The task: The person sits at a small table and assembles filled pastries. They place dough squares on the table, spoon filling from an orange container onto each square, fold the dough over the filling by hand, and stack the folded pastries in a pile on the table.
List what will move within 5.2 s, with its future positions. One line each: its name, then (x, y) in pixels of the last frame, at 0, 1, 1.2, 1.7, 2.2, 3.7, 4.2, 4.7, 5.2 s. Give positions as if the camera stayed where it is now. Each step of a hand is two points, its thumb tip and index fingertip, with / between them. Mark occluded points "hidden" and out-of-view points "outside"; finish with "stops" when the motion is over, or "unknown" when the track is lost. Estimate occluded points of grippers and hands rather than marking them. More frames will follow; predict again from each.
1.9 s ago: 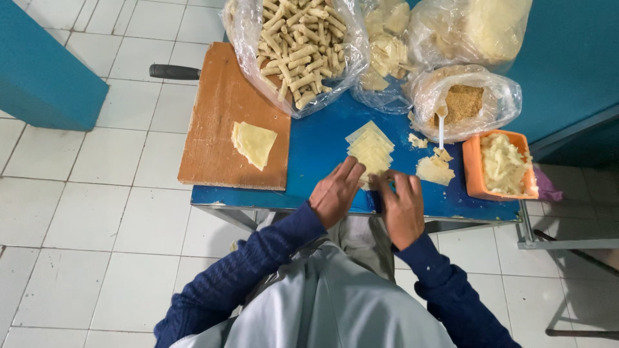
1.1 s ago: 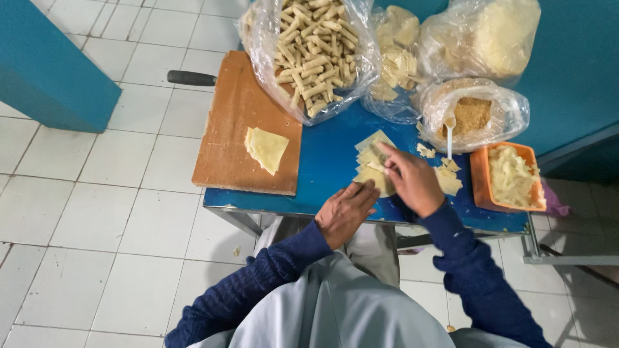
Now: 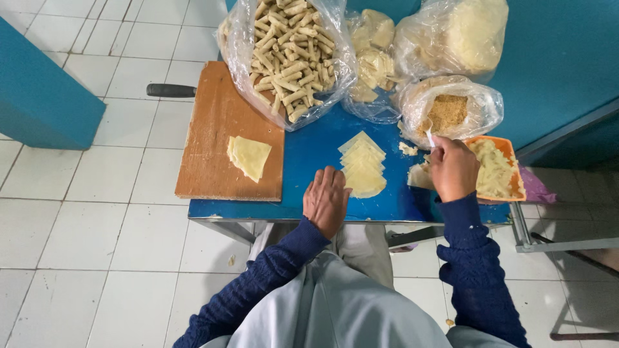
white plastic spoon: (429, 136) (385, 189) (379, 185) (412, 168) (434, 135) stops
left hand: (349, 192)/(342, 181) (347, 190)/(350, 176) (349, 191)/(350, 174) (350, 185)/(353, 168) (351, 186)/(353, 170) (358, 179)/(358, 177) (354, 190)/(359, 183) (355, 182)/(359, 181) (357, 183)/(359, 181)
right hand: (437, 149)/(435, 139) (407, 201)/(396, 188) (409, 195)/(397, 185) (443, 184)/(435, 175) (406, 174)/(400, 169) (374, 179)/(373, 173) (370, 185)/(372, 178) (368, 180)/(373, 177) (367, 190)/(372, 182)

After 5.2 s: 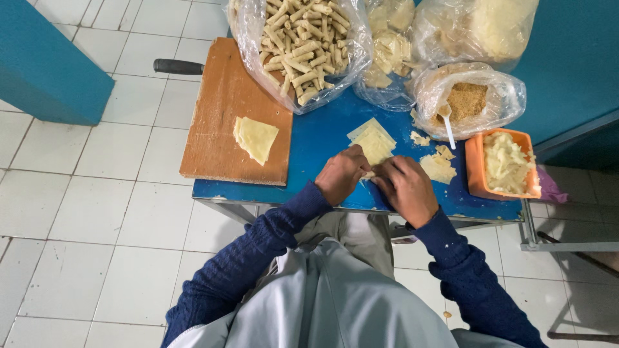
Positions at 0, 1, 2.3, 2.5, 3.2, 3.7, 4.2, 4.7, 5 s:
white plastic spoon: (448, 126) (448, 126) (448, 126) (448, 126) (446, 123) (444, 127) (448, 129) (452, 130) (408, 159)
thin pale dough wrapper: (369, 173) (370, 171) (366, 149) (372, 136) hidden hidden hidden hidden hidden
left hand: (364, 172)/(366, 170) (367, 167)/(363, 165) (366, 199)/(368, 176) (366, 199)/(372, 175) (356, 175)/(345, 160) (352, 171)/(352, 164) (353, 171)/(352, 154) (349, 171)/(349, 156) (353, 173)/(350, 165)
right hand: (374, 179)/(379, 172) (376, 172)/(378, 165) (376, 156)/(368, 132) (375, 138)/(371, 114) (452, 140)/(457, 129) (454, 143)/(454, 133) (455, 147)/(455, 139) (461, 152)/(460, 143) (427, 180)/(421, 170)

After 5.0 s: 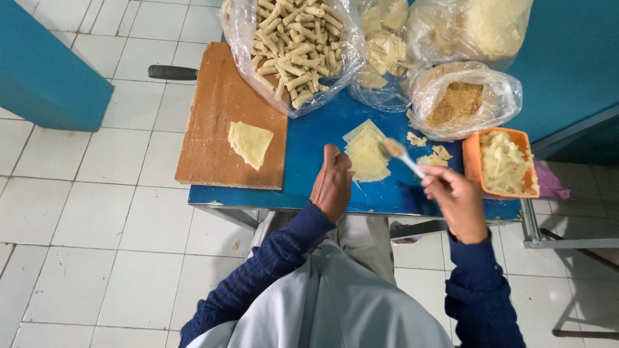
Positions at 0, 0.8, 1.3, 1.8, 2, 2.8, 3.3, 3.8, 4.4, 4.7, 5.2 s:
white plastic spoon: (406, 159) (380, 169) (421, 146) (441, 127) stops
thin pale dough wrapper: (368, 165) (368, 165) (368, 165) (368, 165) (371, 166) (369, 169) (368, 167) (366, 167) (368, 164) (370, 154) (363, 144)
left hand: (351, 174)/(348, 167) (347, 173)/(345, 167) (351, 169)/(355, 163) (361, 180)/(361, 163) (360, 184)/(361, 163) (365, 188)/(366, 165) (363, 161)/(364, 161) (364, 168)/(364, 164) (361, 159)/(363, 155) (354, 184)/(364, 167) (358, 185)/(366, 169)
right hand: (426, 180)/(420, 171) (416, 184)/(403, 172) (451, 172)/(442, 158) (409, 168)/(406, 159) (389, 174)/(393, 167) (380, 175)/(380, 166) (378, 167)/(374, 161) (373, 171)/(374, 164) (382, 176)/(374, 159) (385, 162)/(371, 139) (372, 148)/(363, 124)

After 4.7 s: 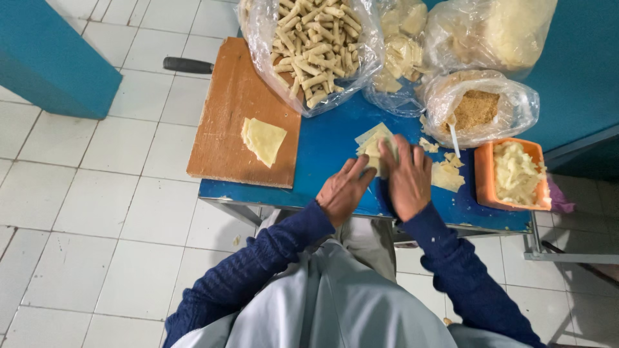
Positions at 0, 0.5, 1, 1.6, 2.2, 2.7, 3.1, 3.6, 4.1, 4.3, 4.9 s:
white plastic spoon: (454, 134) (454, 134) (453, 134) (453, 134) (447, 149) (394, 167) (389, 171) (471, 124) (455, 134) stops
thin pale dough wrapper: (380, 158) (373, 147) hidden hidden hidden hidden hidden hidden hidden hidden hidden
left hand: (361, 186)/(373, 170) (365, 188)/(374, 172) (360, 190)/(377, 173) (366, 177)/(368, 162) (363, 169)/(354, 156) (362, 166)/(355, 156) (361, 162)/(360, 162) (364, 162)/(370, 152) (363, 162)/(372, 149) (363, 163)/(373, 148) (368, 166)/(377, 145)
right hand: (393, 166)/(381, 142) (381, 151)/(374, 127) (451, 121)/(456, 104) (460, 146)/(460, 136) (454, 170)/(455, 158) (417, 185)/(408, 169) (417, 190)/(406, 174) (477, 136)/(483, 129) (403, 167)/(402, 160) (399, 167)/(404, 159) (399, 166)/(403, 165)

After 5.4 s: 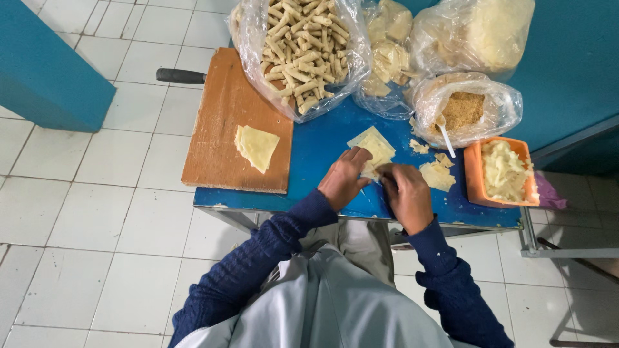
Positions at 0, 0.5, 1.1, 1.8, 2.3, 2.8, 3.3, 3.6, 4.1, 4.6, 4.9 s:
thin pale dough wrapper: (375, 166) (375, 160) (375, 163) (373, 163) (373, 164) (372, 161) (373, 158) (375, 145) (379, 142) hidden hidden
left hand: (369, 183)/(370, 158) (366, 158)/(369, 159) (368, 163)/(369, 162) (371, 159)/(369, 155) (372, 161)/(369, 155) (368, 157)/(367, 152) (359, 182)/(365, 171) (355, 185)/(365, 171) (357, 184)/(365, 172) (363, 150)/(350, 135) (358, 147)/(361, 140)
right hand: (384, 177)/(384, 170) (382, 161)/(383, 159) (380, 165)/(378, 160) (379, 167)/(380, 158) (379, 163)/(381, 158) (377, 163)/(378, 159) (385, 172)/(379, 154) (392, 152)/(379, 130) (384, 140)/(379, 121) (467, 116)/(467, 113) (446, 142)/(452, 134)

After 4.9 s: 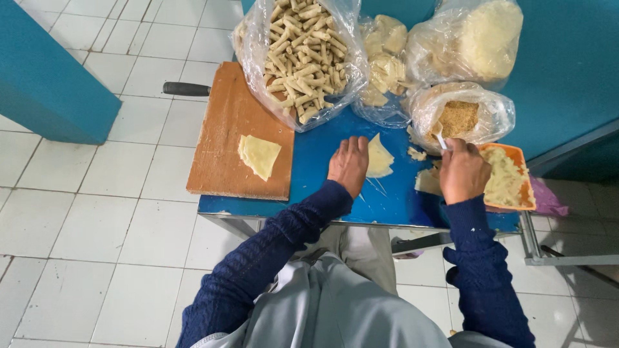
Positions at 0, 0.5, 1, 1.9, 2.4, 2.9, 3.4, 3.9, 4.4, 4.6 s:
white plastic spoon: (440, 139) (438, 142) (420, 172) (401, 194) (440, 144) stops
thin pale dough wrappers: (377, 158) (397, 173) (375, 185) stops
left hand: (358, 156)/(361, 148) (398, 158)/(392, 153) (354, 190)/(350, 167) (355, 190)/(355, 185) (356, 192)/(361, 184) (356, 195)/(361, 180) (359, 195)/(364, 179) (368, 193)/(372, 179) (368, 195)/(371, 193) (369, 186)/(370, 185)
right hand: (444, 149)/(449, 141) (446, 151)/(449, 145) (436, 192)/(430, 180) (426, 211)/(414, 196) (451, 154)/(449, 142) (395, 203)/(398, 201) (394, 199)/(399, 199) (388, 205)/(386, 196) (386, 193)/(387, 191) (384, 190)/(383, 188)

